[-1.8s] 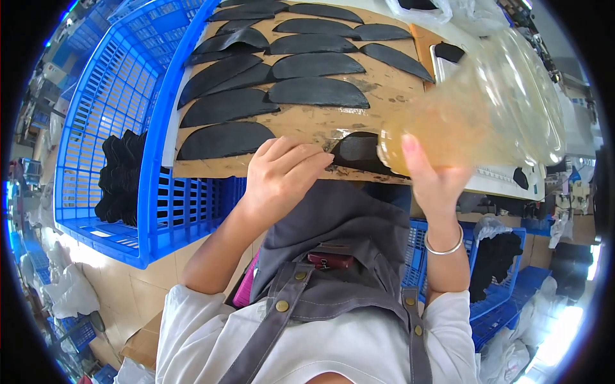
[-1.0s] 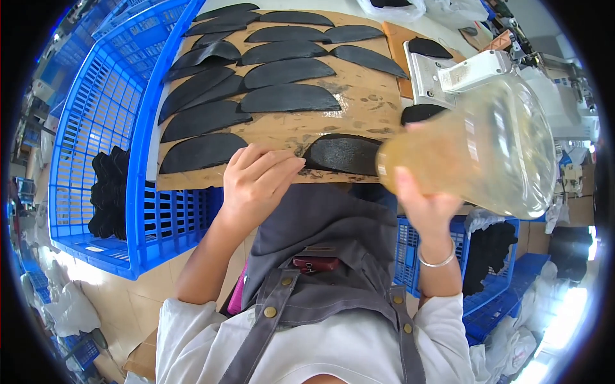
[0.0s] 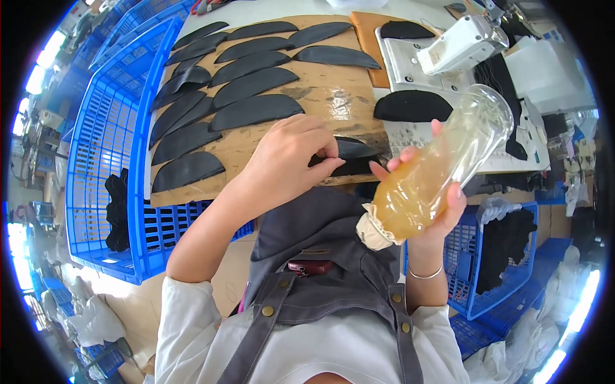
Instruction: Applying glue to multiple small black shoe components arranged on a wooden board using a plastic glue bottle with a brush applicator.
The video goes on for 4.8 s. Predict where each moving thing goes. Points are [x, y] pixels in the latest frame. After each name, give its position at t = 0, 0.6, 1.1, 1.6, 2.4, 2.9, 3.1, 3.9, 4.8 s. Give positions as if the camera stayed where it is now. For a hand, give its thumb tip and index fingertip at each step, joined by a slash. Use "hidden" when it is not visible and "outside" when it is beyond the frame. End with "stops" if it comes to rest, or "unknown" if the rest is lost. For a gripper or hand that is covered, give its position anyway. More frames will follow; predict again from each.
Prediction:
clear plastic glue bottle: [440, 168] [435, 164] [436, 166] [367, 114] [462, 139] [414, 111] [493, 143] [472, 174] [449, 169]
black half-moon shoe piece: [341, 150] [143, 61] [191, 134] [182, 139] stops
black half-moon shoe piece: hidden [341, 157] [341, 157] [341, 157] [341, 157] [341, 157] [341, 157] [341, 157] [326, 157]
left hand: [333, 163]/[324, 157] [156, 95]/[149, 100] [187, 143]/[176, 148] [262, 186]/[263, 170] [262, 186]/[268, 171] [263, 184]/[266, 172] [269, 180]/[264, 173] [354, 185]/[368, 146] [367, 183]/[360, 160]
right hand: [466, 186]/[435, 124] [456, 178]/[429, 122] [461, 181]/[434, 121] [311, 154]/[360, 67] [404, 148]/[454, 102] [348, 155]/[383, 97] [434, 152]/[481, 122] [472, 188]/[476, 140] [471, 189]/[445, 127]

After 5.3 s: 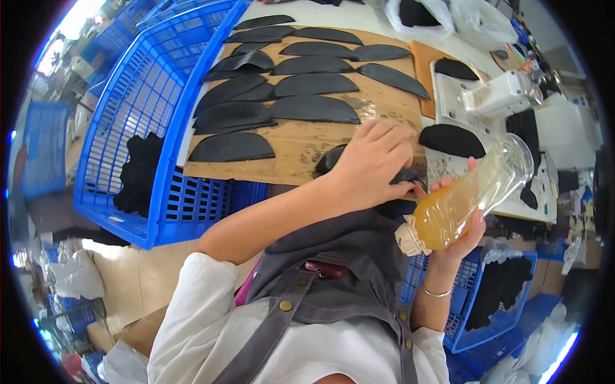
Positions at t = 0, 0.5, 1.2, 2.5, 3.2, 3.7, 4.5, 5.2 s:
clear plastic glue bottle: [468, 195] [467, 195] [466, 190] [302, 125] [311, 124] [331, 121] [367, 130] [311, 111]
black half-moon shoe piece: [365, 165] [250, 110] [200, 119] [124, 90] [255, 137] [245, 139] [242, 140] [249, 142]
left hand: [404, 180]/[403, 165] [214, 94]/[197, 97] [168, 103]/[166, 109] [116, 105]/[115, 110] [261, 150]/[251, 148] [262, 153]/[246, 143] [254, 161]/[260, 148] [250, 149]/[248, 143]
right hand: [485, 213]/[470, 160] [483, 211]/[469, 158] [485, 209]/[469, 153] [303, 130]/[292, 99] [318, 121]/[300, 99] [345, 116]/[316, 97] [391, 124]/[344, 92] [318, 102]/[297, 89]

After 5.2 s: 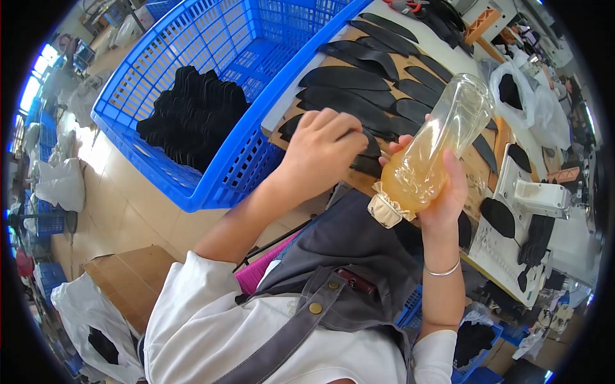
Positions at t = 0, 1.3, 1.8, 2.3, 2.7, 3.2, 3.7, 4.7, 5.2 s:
clear plastic glue bottle: [434, 149] [498, 255] [482, 234] [486, 234] [523, 236] [506, 175] [514, 184] [526, 254] [507, 282]
left hand: [354, 149]/[358, 142] [299, 142]/[295, 141] [298, 143]/[292, 139] [297, 143]/[291, 140] [388, 211]/[409, 200] [395, 205]/[410, 197] [398, 204]/[412, 198] [396, 198]/[409, 196] [451, 248]/[477, 227]
right hand: [452, 149]/[424, 118] [512, 272]/[507, 223] [501, 259]/[486, 192] [505, 263]/[491, 195] [509, 241]/[534, 204] [439, 194]/[492, 158] [455, 194]/[508, 169] [488, 252]/[513, 243] [512, 296]/[520, 261]

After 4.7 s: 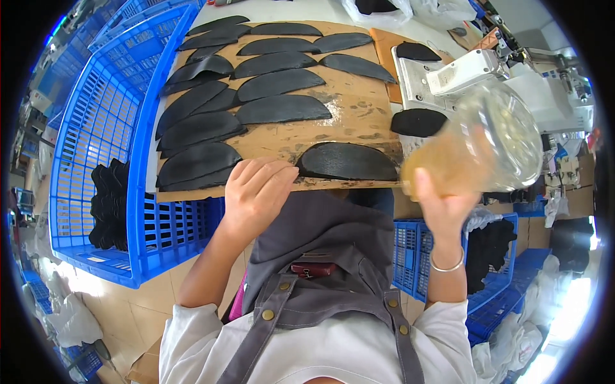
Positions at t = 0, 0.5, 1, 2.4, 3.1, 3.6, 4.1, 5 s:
clear plastic glue bottle: [471, 149] [475, 186] [466, 186] [459, 181] [450, 172] [442, 166] stops
black half-moon shoe piece: [348, 161] [348, 161] [349, 166] [348, 164] [245, 92] [221, 11] [231, 25] [275, 44]
left hand: [287, 179]/[293, 171] [378, 191]/[395, 154] [376, 194]/[388, 165] [382, 180]/[391, 167] [214, 31]/[226, 39] outside outside [300, 43]/[295, 35]
right hand: [420, 173]/[447, 146] [491, 199]/[480, 155] [481, 200]/[464, 153] [475, 201]/[453, 146] unknown

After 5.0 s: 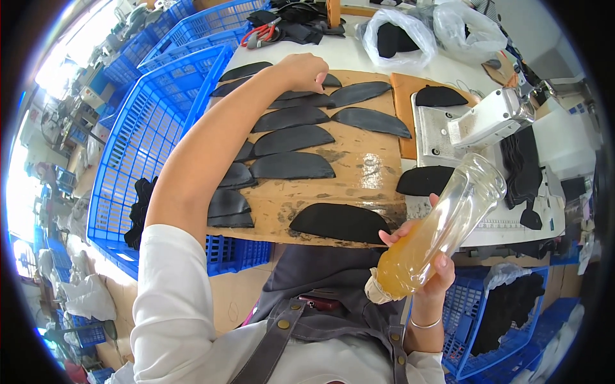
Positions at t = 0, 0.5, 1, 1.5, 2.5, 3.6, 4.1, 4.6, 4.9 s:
clear plastic glue bottle: [440, 228] [440, 229] [437, 229] [438, 231] [342, 159] [389, 190] [498, 253] [472, 249] [470, 246]
black half-moon shoe piece: [339, 223] [339, 223] [339, 223] [339, 223] [339, 223] [339, 223] [339, 223] [354, 223] [348, 223]
left hand: [319, 92]/[314, 83] [321, 85]/[318, 77] [321, 88]/[314, 81] [316, 77]/[304, 77] [294, 235]/[293, 225] [292, 232]/[292, 226] [355, 253]/[357, 239] [367, 241]/[366, 230] [365, 242]/[368, 220]
right hand: [441, 255]/[432, 194] [438, 257]/[427, 197] [438, 256]/[428, 197] [439, 256]/[431, 196] [287, 214]/[324, 146] [328, 234]/[354, 178] [502, 263]/[503, 226] [482, 265]/[480, 210] [415, 250]/[462, 208]

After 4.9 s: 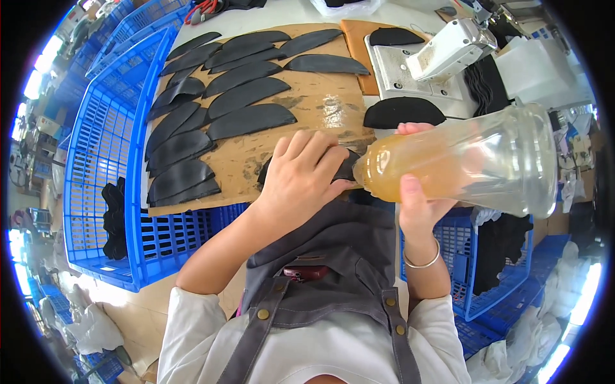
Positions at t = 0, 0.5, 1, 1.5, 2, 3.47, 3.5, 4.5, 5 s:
clear plastic glue bottle: [456, 163] [451, 170] [493, 181] [504, 194] [494, 188] [483, 195] [483, 194] [377, 94] [326, 94]
black half-moon shoe piece: [319, 167] [327, 167] [327, 167] [329, 162] [186, 80] [253, 79] stops
left hand: [342, 184]/[339, 159] [340, 181]/[340, 144] [355, 191]/[361, 140] [361, 176]/[358, 163] [173, 70]/[173, 71] [246, 106]/[226, 102] [254, 127]/[238, 121] [266, 184]/[260, 182] [264, 187]/[260, 182]
right hand: [398, 176]/[438, 127] [377, 174]/[435, 119] [484, 180]/[515, 154] [525, 206]/[514, 167] [517, 193]/[501, 160] [503, 196]/[487, 164] [505, 196]/[488, 162] [325, 146]/[349, 98] [266, 171]/[284, 117]

